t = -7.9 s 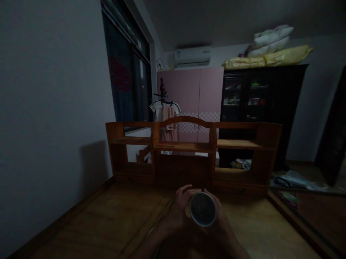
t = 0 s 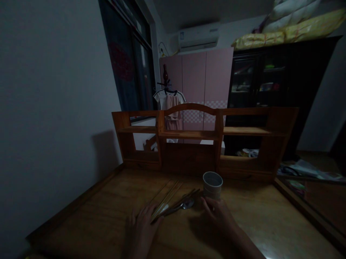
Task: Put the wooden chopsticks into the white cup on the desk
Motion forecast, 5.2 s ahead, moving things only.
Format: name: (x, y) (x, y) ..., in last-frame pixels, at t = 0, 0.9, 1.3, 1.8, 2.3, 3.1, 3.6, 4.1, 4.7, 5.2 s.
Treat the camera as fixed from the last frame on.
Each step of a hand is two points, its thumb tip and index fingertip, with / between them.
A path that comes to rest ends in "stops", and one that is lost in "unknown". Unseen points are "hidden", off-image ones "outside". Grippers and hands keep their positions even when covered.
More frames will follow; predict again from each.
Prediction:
bunch of light wooden chopsticks: (167, 199) (167, 199) (167, 199) (167, 199) (167, 199) (167, 199) (164, 198) (160, 196) (158, 198) (155, 200)
white ceramic spoon: hidden (147, 225) (159, 212) stops

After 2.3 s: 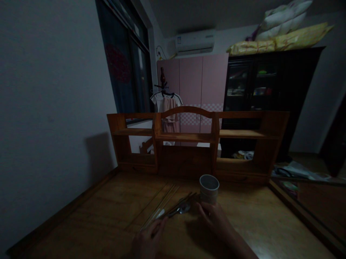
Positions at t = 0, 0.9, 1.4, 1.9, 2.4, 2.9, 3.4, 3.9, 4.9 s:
bunch of light wooden chopsticks: (158, 204) (158, 204) (159, 204) (156, 202) (153, 204) (151, 205) (149, 205) stops

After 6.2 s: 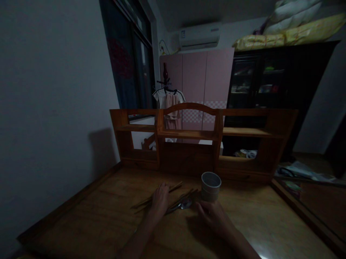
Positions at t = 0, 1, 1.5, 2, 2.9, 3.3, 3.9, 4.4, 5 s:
bunch of light wooden chopsticks: (158, 197) (159, 194) (160, 193) (164, 168) (166, 174) (168, 176) (168, 175) stops
right hand: (198, 204)/(201, 216) (198, 205)/(202, 216) (199, 204)/(202, 215) (198, 204)/(202, 216) (169, 161)/(171, 156) (170, 163)/(172, 165) (167, 171)/(167, 170) (169, 164)/(176, 163) (178, 152)/(182, 159)

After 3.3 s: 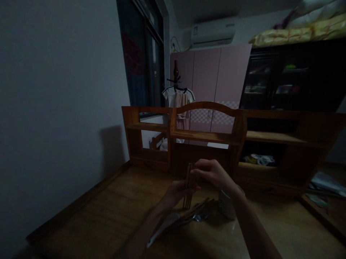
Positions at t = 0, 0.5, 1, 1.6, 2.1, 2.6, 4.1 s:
bunch of light wooden chopsticks: (189, 186) (190, 185) (190, 183) (186, 182) (182, 180) (180, 178) (176, 176)
left hand: (194, 191)/(197, 187) (195, 192)/(194, 193) (195, 190)/(197, 185) (191, 182)/(192, 181) (189, 180)/(188, 180) (188, 178)/(188, 182) (181, 174)/(183, 174)
right hand: (193, 172)/(194, 173) (195, 184)/(193, 182) (196, 174)/(202, 172) (200, 158)/(203, 166) (204, 159)/(203, 162) (221, 151)/(220, 156) (219, 153)/(218, 157)

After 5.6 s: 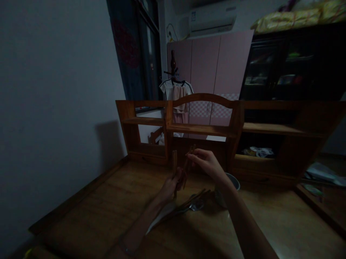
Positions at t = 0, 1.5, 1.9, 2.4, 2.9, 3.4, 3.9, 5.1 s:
bunch of light wooden chopsticks: (178, 173) (175, 171) (172, 171) (171, 170) (169, 171) (166, 169) (163, 165) (179, 173)
few darker wooden chopsticks: (185, 206) hidden (180, 204) (186, 194) (181, 185) (177, 191) (175, 197) (181, 202)
left hand: (181, 169)/(186, 176) (181, 169)/(183, 173) (176, 167)/(179, 170) (176, 167)/(178, 170) (181, 177)/(182, 174) (182, 179)/(181, 178) (166, 160)/(173, 161) (184, 173)/(189, 173)

